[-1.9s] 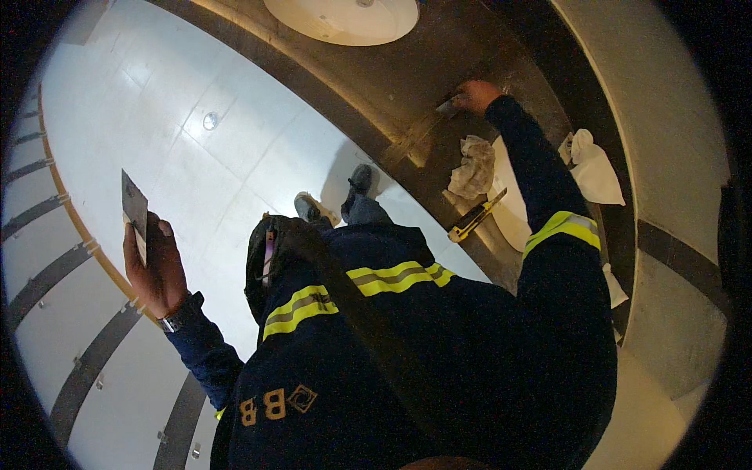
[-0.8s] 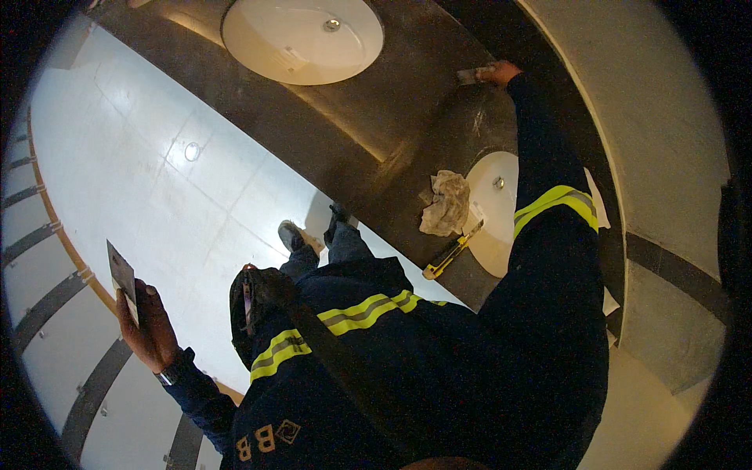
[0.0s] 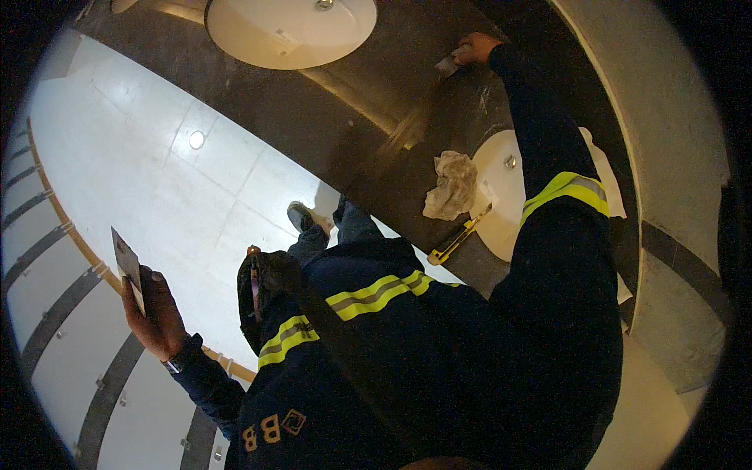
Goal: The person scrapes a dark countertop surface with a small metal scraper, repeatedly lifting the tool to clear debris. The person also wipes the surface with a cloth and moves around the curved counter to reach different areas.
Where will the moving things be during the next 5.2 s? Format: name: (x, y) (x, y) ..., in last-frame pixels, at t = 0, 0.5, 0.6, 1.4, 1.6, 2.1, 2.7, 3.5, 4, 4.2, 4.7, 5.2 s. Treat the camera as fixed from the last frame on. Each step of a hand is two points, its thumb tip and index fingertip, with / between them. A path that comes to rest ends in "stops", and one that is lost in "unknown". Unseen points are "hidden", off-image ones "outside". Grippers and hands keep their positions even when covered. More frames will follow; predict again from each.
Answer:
wide metal scraper with wooden grip: (129, 268) (129, 286) (130, 292) (139, 329) (145, 337) (233, 335) (221, 353) (154, 320) (161, 313) stops
small narrow metal scraper: (451, 62) (426, 88) (420, 96) (371, 170) (342, 234) (277, 340) (316, 345) (422, 164) (412, 164) (416, 169) (412, 168) (412, 161)
left hand: (136, 284)/(133, 267) (131, 305)/(134, 285) (134, 306)/(137, 287) (142, 342)/(141, 325) (150, 348)/(148, 331) (214, 353)/(219, 325) (210, 371)/(198, 335) (177, 329)/(150, 326) (183, 325)/(156, 320) stops
right hand: (458, 66)/(462, 45) (434, 88)/(438, 67) (428, 97)/(433, 76) (376, 180)/(381, 157) (347, 239)/(350, 224) (290, 355)/(271, 327) (359, 358)/(327, 355) (432, 183)/(430, 165) (422, 182)/(417, 165) (426, 178)/(423, 160) stops

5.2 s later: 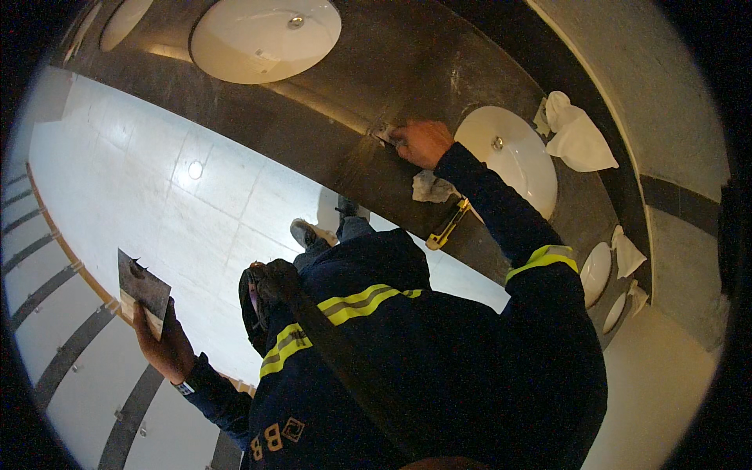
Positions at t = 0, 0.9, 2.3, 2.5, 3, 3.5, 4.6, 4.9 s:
wide metal scraper with wooden grip: (142, 291) (140, 293) (142, 288) (144, 286) (142, 288) (145, 275) (141, 278) (139, 274)
small narrow metal scraper: (387, 134) (396, 110) (387, 122) (387, 120) (365, 176) (384, 142) (429, 151) (451, 171)
left hand: (165, 306)/(137, 300) (162, 307)/(135, 299) (161, 306)/(137, 296) (161, 305)/(136, 294) (162, 301)/(133, 295) (166, 293)/(140, 284) (162, 293)/(136, 286) (158, 291)/(130, 282)
right hand: (403, 148)/(397, 134) (411, 126)/(406, 112) (387, 129)/(390, 116) (391, 121)/(396, 106) (364, 184)/(368, 169) (387, 137)/(393, 131) (444, 156)/(440, 154) (459, 189)/(461, 178)

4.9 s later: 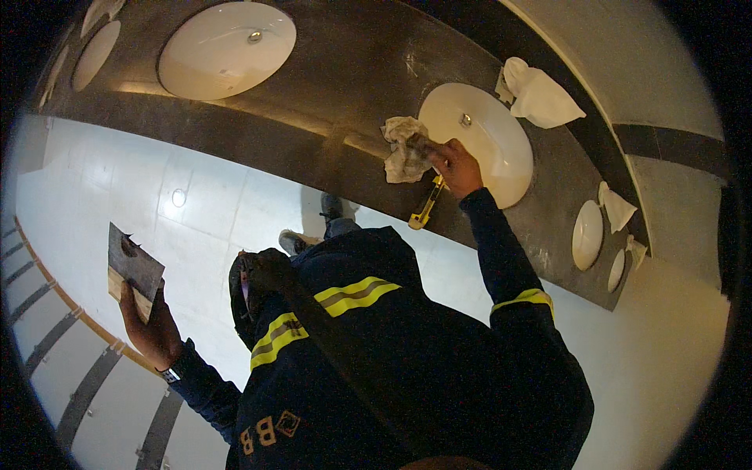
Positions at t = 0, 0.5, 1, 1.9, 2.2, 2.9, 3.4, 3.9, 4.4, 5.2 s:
wide metal scraper with wooden grip: (134, 270) (130, 271) (149, 247) (67, 288) (71, 275) (99, 113) (95, 59) (111, 47) (118, 60) (121, 63)
small narrow metal scraper: (423, 145) (428, 172) (424, 140) (151, 267) (105, 263) (106, 98) (126, 18) (229, 8) (413, 24) (405, 26)
left hand: (153, 287)/(126, 279) (152, 286)/(124, 279) (148, 267)/(141, 248) (69, 310)/(65, 280) (78, 300)/(72, 277) (76, 119)/(101, 98) (78, 66)/(97, 53) (99, 52)/(109, 45) (105, 62)/(113, 60) (111, 59)/(118, 62)
right hand: (433, 160)/(434, 150) (437, 182)/(438, 168) (426, 143)/(421, 123) (143, 264)/(150, 247) (109, 277)/(119, 267) (123, 127)/(107, 96) (137, 30)/(121, 11) (247, 21)/outside (418, 19)/(419, 18) (415, 27)/(413, 25)

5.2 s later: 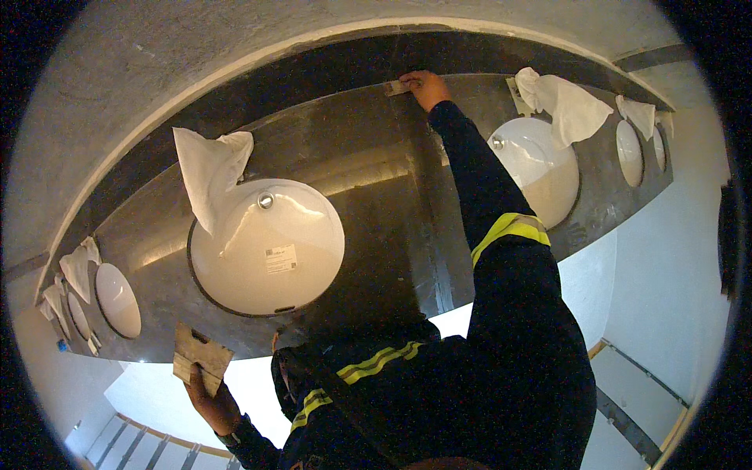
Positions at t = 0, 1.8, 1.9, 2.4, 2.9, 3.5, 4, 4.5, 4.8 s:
small narrow metal scraper: (399, 87) (411, 82) (404, 79) (401, 81) (396, 84) (399, 100) (410, 131) (419, 125) (415, 120)
right hand: (410, 82)/(406, 80) (412, 85)/(409, 73) (408, 81)/(406, 71) (403, 80)/(404, 76) (401, 83)/(399, 81) (408, 101)/(404, 98) (421, 131)/(413, 126) (432, 124)/(425, 117) (422, 119)/(419, 110)

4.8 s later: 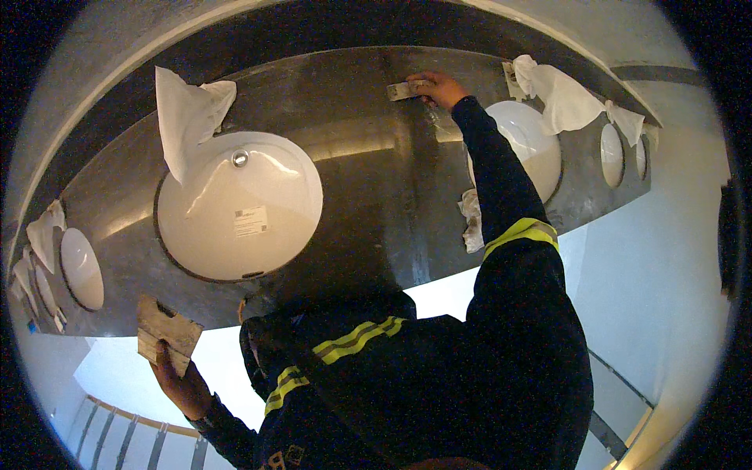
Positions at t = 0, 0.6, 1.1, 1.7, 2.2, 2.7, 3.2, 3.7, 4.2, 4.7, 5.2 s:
wide metal scraper with wooden grip: (167, 334) (166, 337) (167, 333) (171, 327) (171, 318) (168, 316) (166, 326) (164, 330) (166, 334) (171, 340) (178, 337)
small narrow metal scraper: (407, 89) (412, 88) (400, 84) (395, 68) (403, 55) (393, 55) (402, 98) (412, 92) (402, 103) (391, 53) (388, 52)
left hand: (164, 348)/(155, 333) (164, 355)/(155, 341) (160, 349)/(157, 332) (164, 344)/(159, 325) (163, 335)/(157, 315) (158, 331)/(154, 313) (172, 340)/(158, 325) (156, 344)/(150, 327) (159, 348)/(152, 330) (165, 355)/(158, 337) (174, 354)/(162, 339)
right hand: (415, 89)/(412, 80) (410, 86)/(420, 77) (405, 82)/(413, 68) (400, 65)/(408, 56) (406, 50)/(411, 47) (398, 50)/(406, 46) (410, 98)/(411, 89) (411, 90)/(424, 81) (414, 96)/(422, 88) (391, 59)/(393, 46) (395, 60)/(387, 49)

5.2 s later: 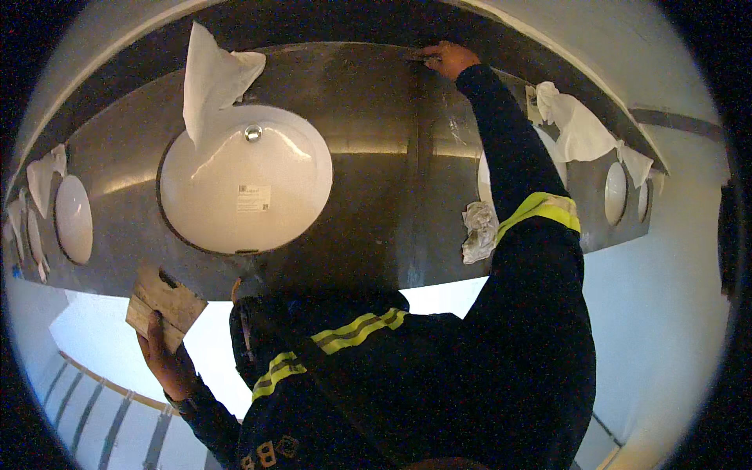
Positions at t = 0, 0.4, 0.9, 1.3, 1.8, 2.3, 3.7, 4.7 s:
wide metal scraper with wooden grip: (163, 304) (167, 308) (165, 309) (166, 309) (164, 307) (166, 309) (164, 306) (242, 372)
small narrow metal scraper: (422, 56) (429, 60) (421, 72) (419, 84) (431, 97) (432, 107) (431, 122) hidden
left hand: (157, 321)/(146, 305) (168, 324)/(153, 308) (173, 331)/(158, 314) (172, 331)/(157, 314) (170, 329)/(156, 313) (153, 327)/(155, 312) (165, 324)/(152, 311) (211, 394)/(213, 342)
right hand: (428, 65)/(421, 53) (434, 64)/(427, 56) (428, 76)/(418, 66) (430, 87)/(423, 78) (439, 105)/(428, 96) (441, 111)/(440, 99) (440, 125)/(441, 118) (325, 322)/(300, 308)

